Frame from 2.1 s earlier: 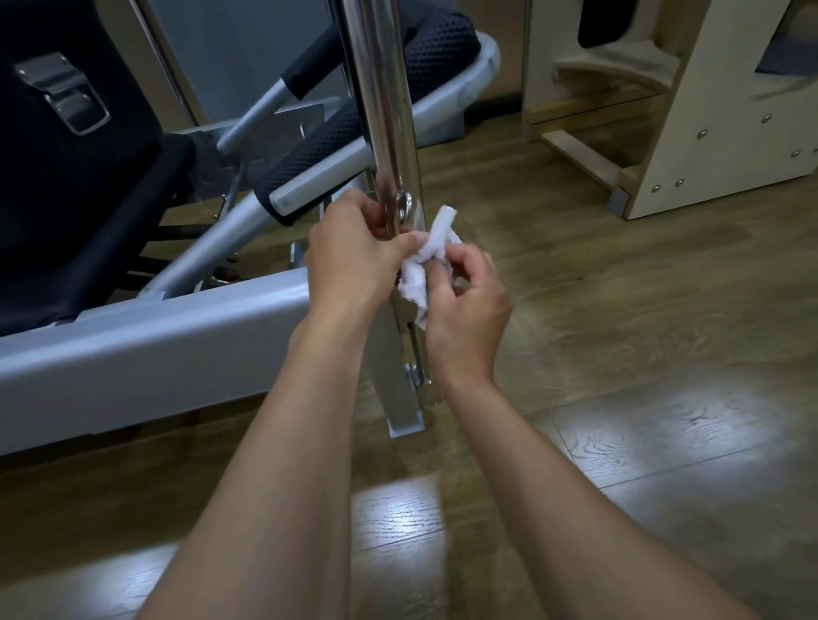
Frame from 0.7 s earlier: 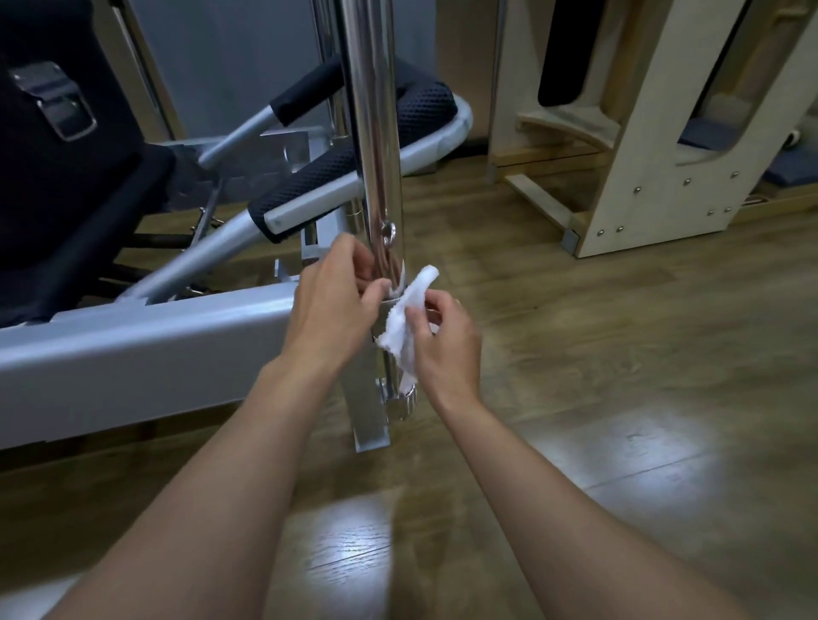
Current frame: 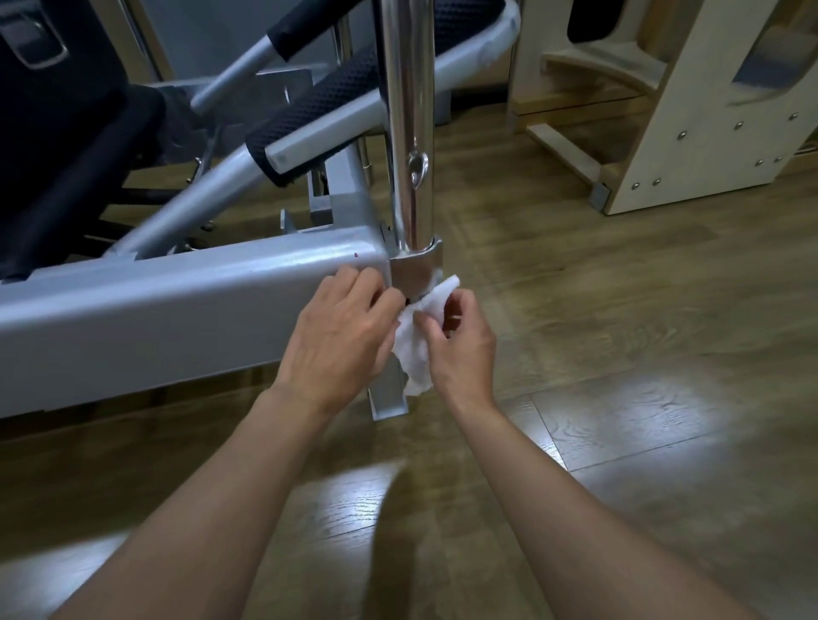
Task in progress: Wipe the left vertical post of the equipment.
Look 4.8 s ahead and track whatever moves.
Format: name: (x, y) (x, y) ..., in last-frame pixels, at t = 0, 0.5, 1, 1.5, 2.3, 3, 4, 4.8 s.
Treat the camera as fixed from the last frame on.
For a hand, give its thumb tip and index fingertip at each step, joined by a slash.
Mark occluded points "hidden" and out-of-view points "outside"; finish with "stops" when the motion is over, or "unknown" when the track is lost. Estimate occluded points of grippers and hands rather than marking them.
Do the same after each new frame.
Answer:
white cleaning wipe: (417, 332) (409, 350) (415, 372) (416, 339) (423, 332) (423, 352) (411, 388) (435, 351)
left hand: (385, 323)/(384, 309) (358, 302)/(367, 234) (366, 306)/(372, 233) (379, 301)/(378, 234) (367, 297)/(375, 232) (368, 302)/(375, 233) (365, 309)/(385, 248) (417, 378)/(432, 328)
right hand: (419, 309)/(436, 307) (413, 322)/(431, 320) (417, 349)/(431, 344) (412, 318)/(430, 320) (437, 314)/(424, 303) (426, 348)/(426, 340) (429, 371)/(429, 366) (440, 342)/(424, 346)

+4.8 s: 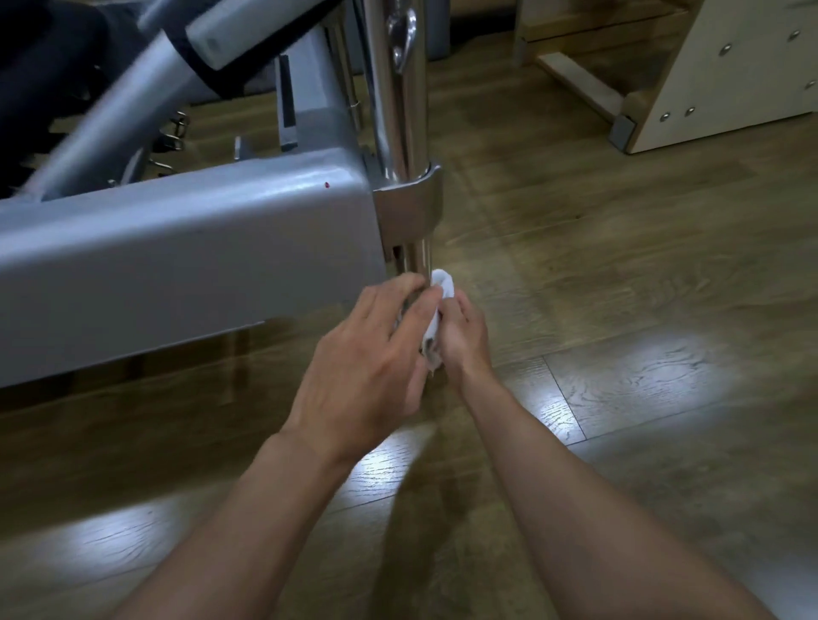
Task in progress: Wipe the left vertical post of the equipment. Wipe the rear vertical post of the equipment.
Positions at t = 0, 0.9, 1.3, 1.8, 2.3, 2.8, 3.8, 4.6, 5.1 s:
white cleaning wipe: (436, 311) (440, 308) (432, 313) (424, 335) (429, 333) (425, 358) hidden hidden hidden
left hand: (413, 342)/(430, 281) (443, 336)/(446, 291) (422, 344)/(412, 279) (416, 351)/(418, 270) (402, 368)/(405, 301) (385, 381)/(396, 321) unknown
right hand: (442, 300)/(424, 305) (431, 325)/(425, 313) (434, 319)/(426, 311) (434, 326)/(426, 329) (429, 326)/(436, 321) (421, 341)/(425, 328) unknown

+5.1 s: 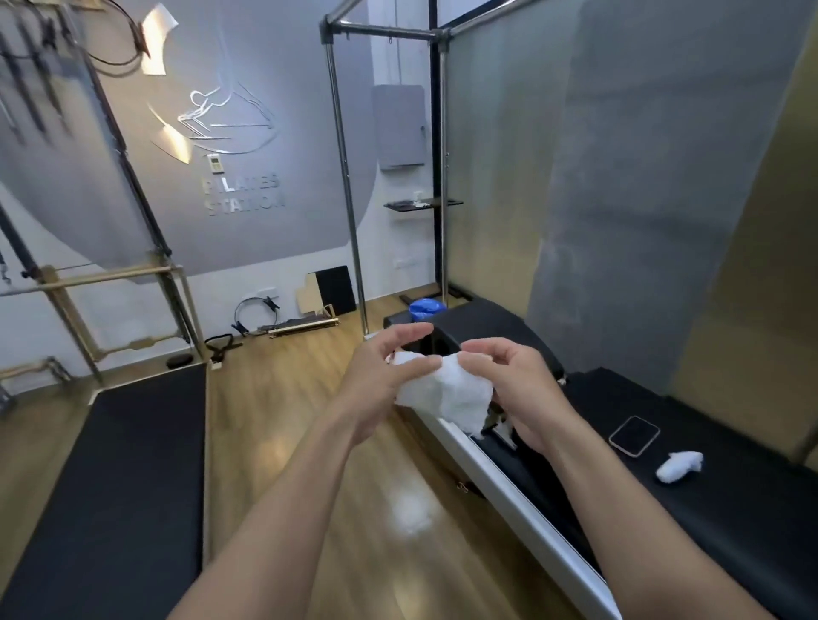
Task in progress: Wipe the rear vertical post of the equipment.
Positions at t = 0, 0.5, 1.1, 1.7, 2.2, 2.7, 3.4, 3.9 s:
white cleaning wipe: (446, 391) (343, 284) (316, 210) (307, 167) (318, 127) (329, 96) (326, 65) (325, 60)
left hand: (443, 362)/(434, 325) (334, 274)/(332, 272) (304, 200)/(304, 196) (297, 161)/(298, 162) (311, 123)/(311, 123) (322, 91)/(323, 91) (327, 75)/(328, 68) (334, 98)/(339, 94)
right hand: (458, 360)/(459, 347) (350, 271)/(357, 281) (322, 194)/(327, 187) (311, 153)/(317, 145) (311, 136)/(314, 128) (320, 102)/(323, 93) (321, 66)/(327, 56) (324, 70)/(325, 64)

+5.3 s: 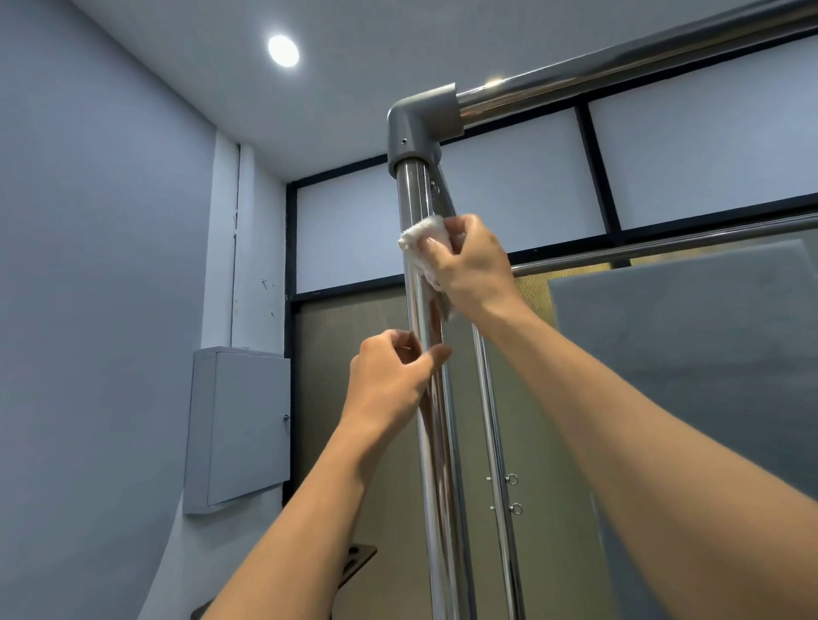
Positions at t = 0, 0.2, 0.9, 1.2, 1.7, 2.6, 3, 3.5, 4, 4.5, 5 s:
white cleaning wipe: (428, 249) (422, 249) (416, 269) (418, 257) (418, 298) (425, 350) (421, 362) (418, 401) (456, 526) (461, 599) (432, 591)
left hand: (452, 340)/(425, 360) (453, 341)/(426, 360) (454, 389)/(428, 408) (453, 405)/(432, 396) (446, 414)/(425, 400) (449, 493)/(433, 522) (444, 502)/(435, 527) (444, 532)/(437, 530) (401, 566)/(447, 544) (401, 537)/(450, 519) (458, 490)/(428, 483)
right hand: (419, 234)/(435, 224) (417, 253)/(424, 221) (410, 315)/(408, 296) (400, 289)/(402, 270) (413, 319)/(412, 304) (418, 382)/(433, 332) (431, 385)/(433, 349) (432, 423)/(429, 393) (460, 535)/(473, 500) outside/(472, 580) outside

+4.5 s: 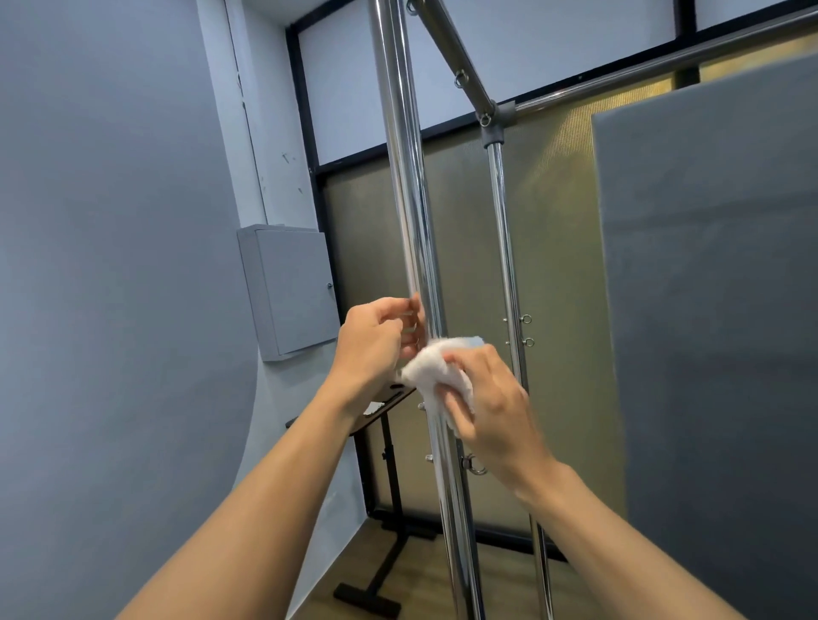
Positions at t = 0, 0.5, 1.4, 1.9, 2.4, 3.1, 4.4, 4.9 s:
white cleaning wipe: (437, 367) (417, 365) (457, 381) (460, 402) (450, 445) (434, 492) (483, 497) (443, 497)
left hand: (393, 331)/(429, 316) (438, 298)/(417, 297) (439, 344)/(423, 350) (435, 380)/(424, 399) (441, 376)/(427, 391) (437, 368)/(427, 388) (434, 466)/(435, 434) (406, 461)/(432, 430)
right hand: (446, 383)/(445, 356) (429, 389)/(414, 387) (469, 388)/(467, 373) (466, 397)/(465, 395) (462, 466)/(456, 454) (454, 525)/(437, 512) (489, 495)/(482, 493) (447, 523)/(445, 508)

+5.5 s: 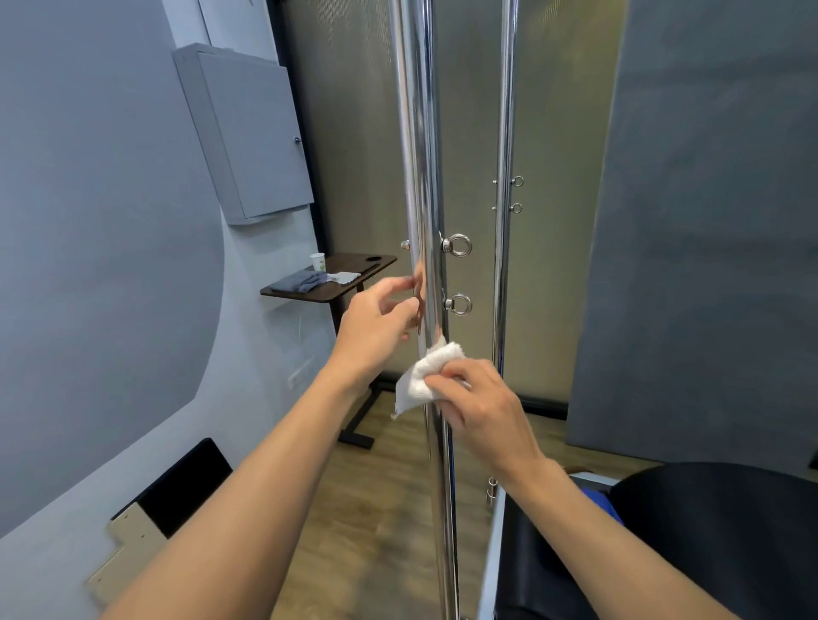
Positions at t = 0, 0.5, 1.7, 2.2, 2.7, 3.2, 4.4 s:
white cleaning wipe: (426, 376) (454, 346) (448, 355) (441, 359) (445, 373) (447, 427) (443, 487)
left hand: (415, 301)/(421, 278) (421, 313)/(423, 312) (433, 355)/(428, 324) (431, 379)/(447, 355) (423, 383)/(429, 353) (419, 390)/(447, 389) (418, 510)/(445, 505)
right hand: (440, 390)/(435, 380) (463, 350)/(455, 335) (455, 353)/(442, 351) (445, 373)/(451, 353) (456, 377)/(451, 370) (457, 440)/(459, 432) (449, 498)/(452, 477)

